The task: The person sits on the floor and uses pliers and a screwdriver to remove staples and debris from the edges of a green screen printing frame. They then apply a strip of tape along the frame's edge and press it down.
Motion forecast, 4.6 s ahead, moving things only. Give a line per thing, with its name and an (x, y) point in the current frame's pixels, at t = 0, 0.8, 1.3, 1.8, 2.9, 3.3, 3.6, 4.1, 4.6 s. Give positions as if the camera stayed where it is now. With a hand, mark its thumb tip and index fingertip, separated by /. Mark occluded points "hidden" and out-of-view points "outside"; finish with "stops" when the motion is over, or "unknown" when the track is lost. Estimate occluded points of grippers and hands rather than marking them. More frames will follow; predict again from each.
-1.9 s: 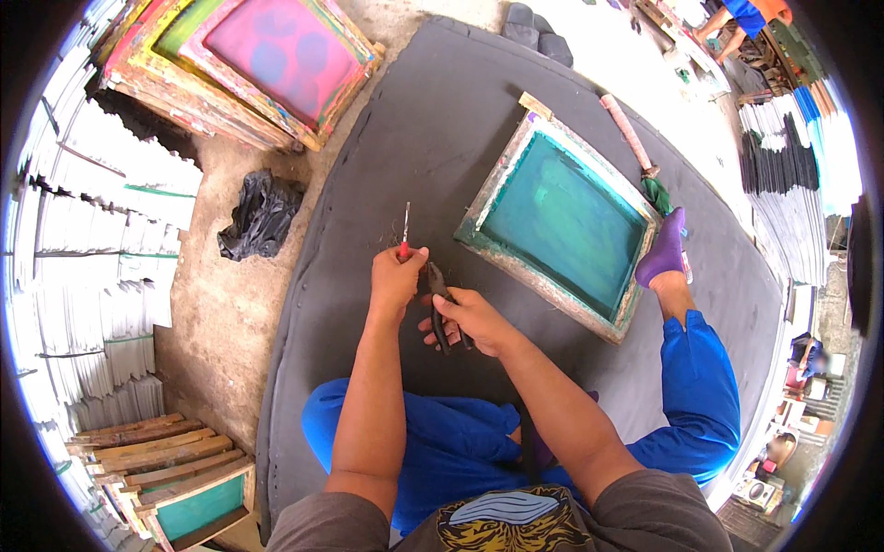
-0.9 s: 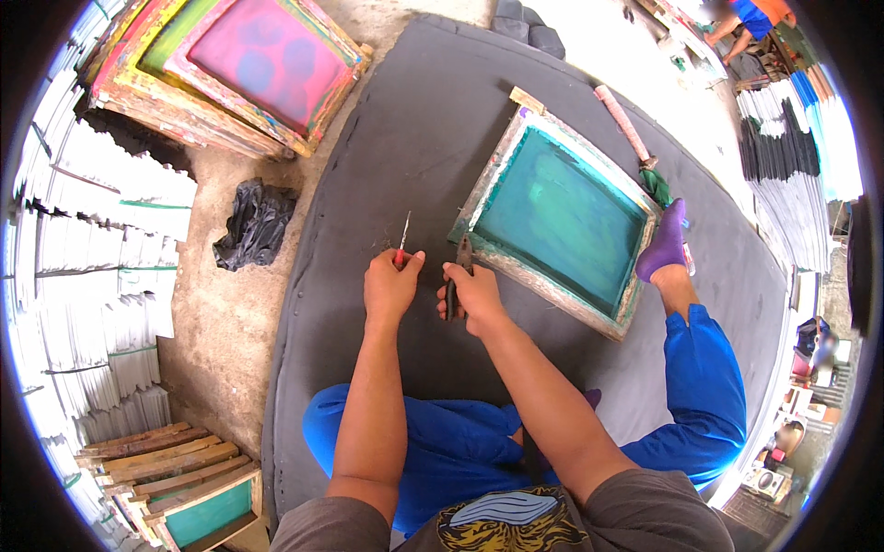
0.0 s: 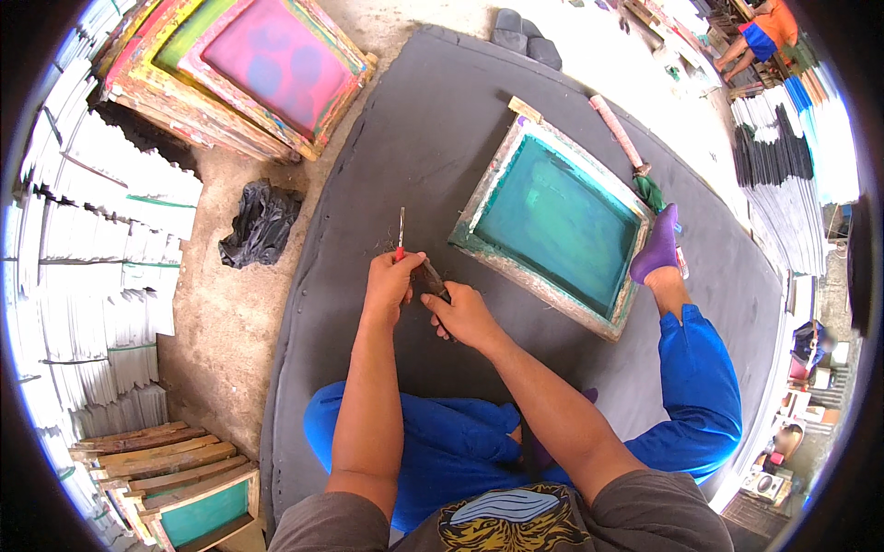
red-handled screwdriver: (399, 254) (390, 258) (418, 326) (418, 350) (424, 372) stops
black pliers: (435, 287) (470, 312) (533, 336) (542, 346) stops
left hand: (422, 251)/(420, 264) (403, 253)/(391, 261) (419, 326)/(406, 322) (418, 346)/(402, 335) (377, 288)/(371, 274) (374, 289)/(364, 264) (369, 288)/(359, 263) (365, 277)/(348, 256) (386, 276)/(370, 255)
right hand: (425, 296)/(435, 308) (457, 317)/(464, 319) (518, 331)/(534, 320) (453, 310)/(485, 278) (401, 307)/(439, 273) (388, 297)/(428, 265) (392, 303)/(443, 270) (375, 263)/(406, 225) (384, 279)/(394, 240)

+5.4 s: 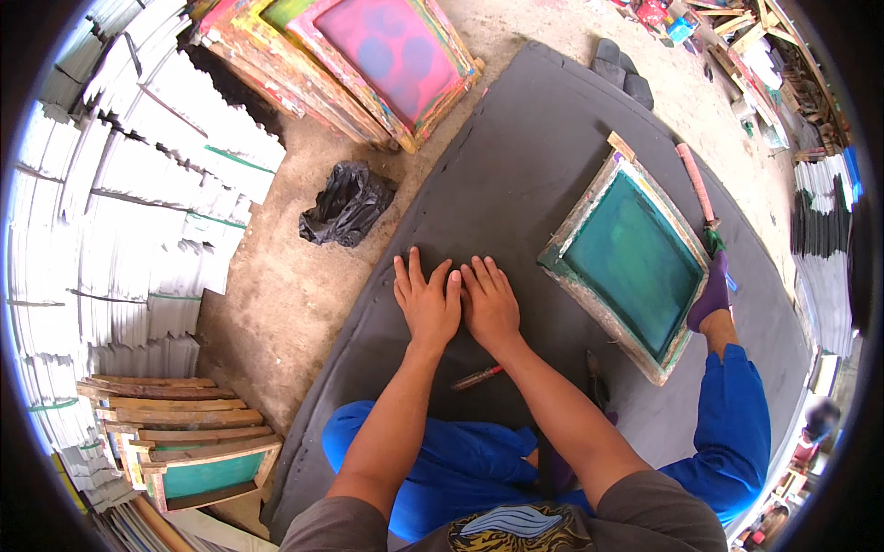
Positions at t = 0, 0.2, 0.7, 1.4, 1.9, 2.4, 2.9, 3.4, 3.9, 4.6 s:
black plastic bag: (347, 204) (347, 204) (347, 204) (347, 204) (347, 204) (361, 210) (372, 224) stops
small pile of staples: (482, 271) (482, 271) (482, 271) (484, 266) (478, 260) (482, 263) (489, 259) (432, 234) hidden hidden
left hand: (456, 277)/(444, 259) (463, 279)/(457, 262) (409, 265)/(425, 261) (430, 270)/(431, 262) (382, 253)/(353, 230) (380, 249)/(362, 224) (430, 272)/(408, 245) (434, 275)/(416, 250) (439, 276)/(422, 258) (434, 285)/(412, 254)
right hand: (460, 295)/(468, 264) (462, 347)/(475, 307) (441, 353)/(457, 309) (455, 327)/(471, 281) (473, 271)/(489, 248) (485, 266)/(488, 259) (495, 254)/(496, 255) (437, 228)/(434, 236) (390, 222)/(389, 220) (468, 296)/(511, 271)

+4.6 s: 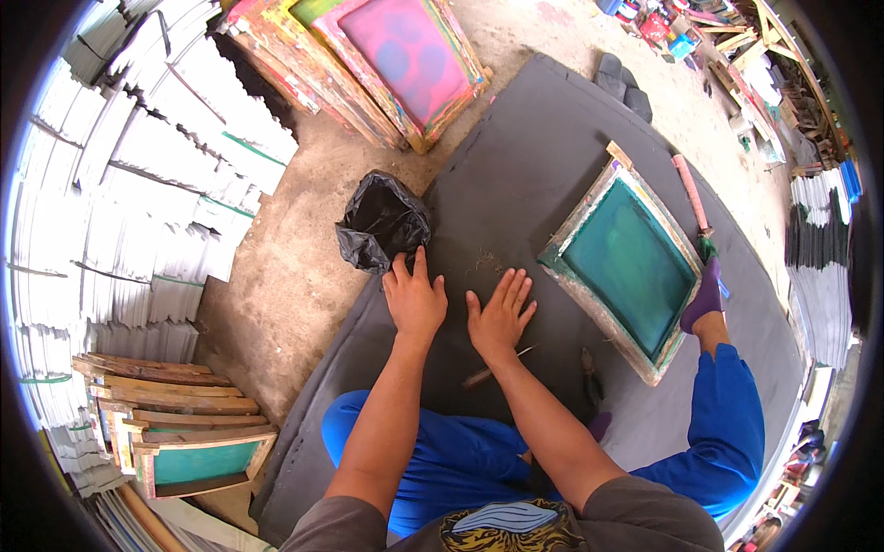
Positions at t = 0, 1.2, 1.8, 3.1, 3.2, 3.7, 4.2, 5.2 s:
right hand: (469, 292)/(512, 270) (474, 279)/(503, 252) (482, 259)/(487, 251) (394, 224)/(394, 218) (397, 223)/(396, 215) (477, 270)/(505, 242) (477, 290)/(490, 258) (481, 257)/(493, 248)

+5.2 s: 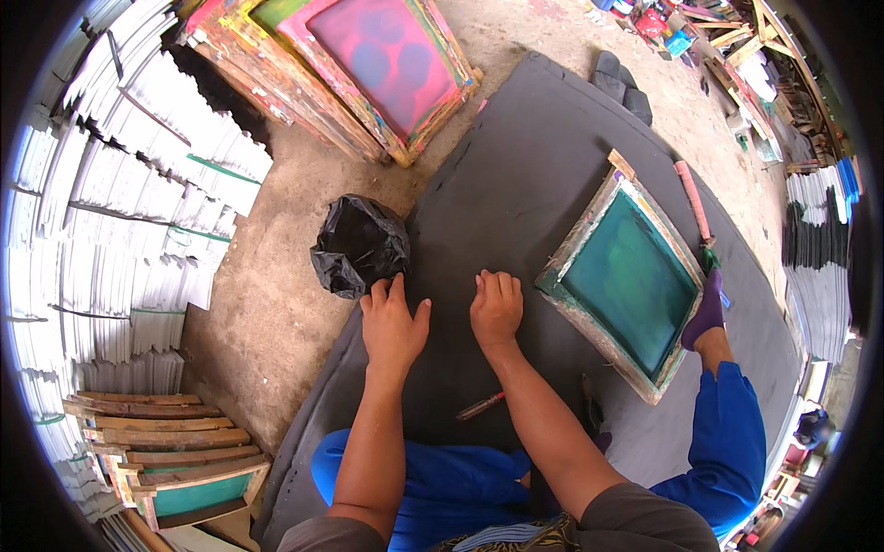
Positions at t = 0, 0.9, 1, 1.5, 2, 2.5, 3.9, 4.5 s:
right hand: (472, 280)/(485, 270) (457, 292)/(460, 267) (461, 293)/(463, 268) (487, 291)/(491, 270) (486, 278)/(492, 275) (487, 278)/(493, 273) (415, 240)/(411, 230) (479, 295)/(490, 278)

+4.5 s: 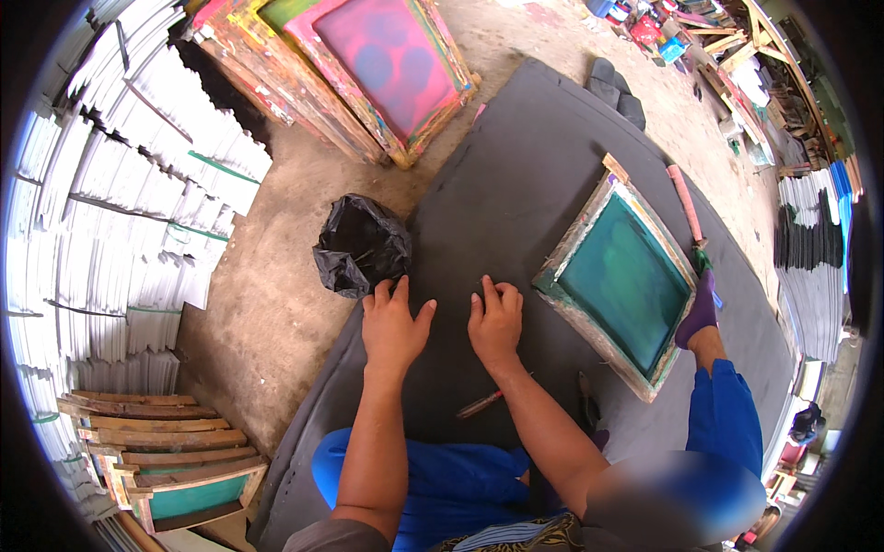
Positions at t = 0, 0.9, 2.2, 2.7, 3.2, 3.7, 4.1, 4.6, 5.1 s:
right hand: (477, 295)/(489, 278) (481, 275)/(486, 277) (486, 287)/(488, 274) (482, 276)/(486, 274) (430, 245)/(433, 245) (418, 247)/(419, 240) (486, 279)/(490, 275) (484, 270)/(491, 271) (381, 249)/(385, 245)

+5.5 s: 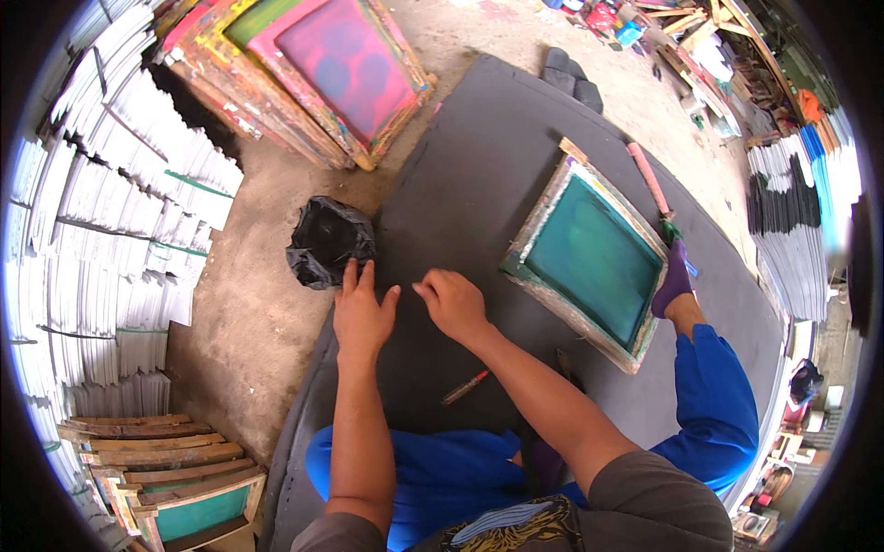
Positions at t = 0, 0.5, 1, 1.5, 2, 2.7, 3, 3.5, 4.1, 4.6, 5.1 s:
green screen printing frame: (591, 258) (591, 258) (589, 263) (557, 272) (562, 274) (560, 273) (560, 273) (560, 273) (560, 273) (560, 273) (564, 283)
left hand: (391, 291)/(365, 262) (515, 313)/(517, 282) (540, 318)/(543, 290) (509, 337)/(504, 316) (564, 371)/(572, 346) (557, 376)/(566, 349) (555, 377)/(566, 349) (556, 375)/(565, 348) (555, 374)/(564, 347) (553, 371)/(562, 347) (579, 367)/(588, 351)
right hand: (413, 294)/(421, 285) (487, 383)/(492, 369) (600, 358)/(611, 344) (576, 359)/(582, 348) (574, 353)/(577, 347) (573, 351)/(577, 347) (573, 353)/(575, 349) (570, 348)/(574, 344) (569, 345)/(574, 341) (572, 358)/(578, 354) (600, 347)/(605, 340)

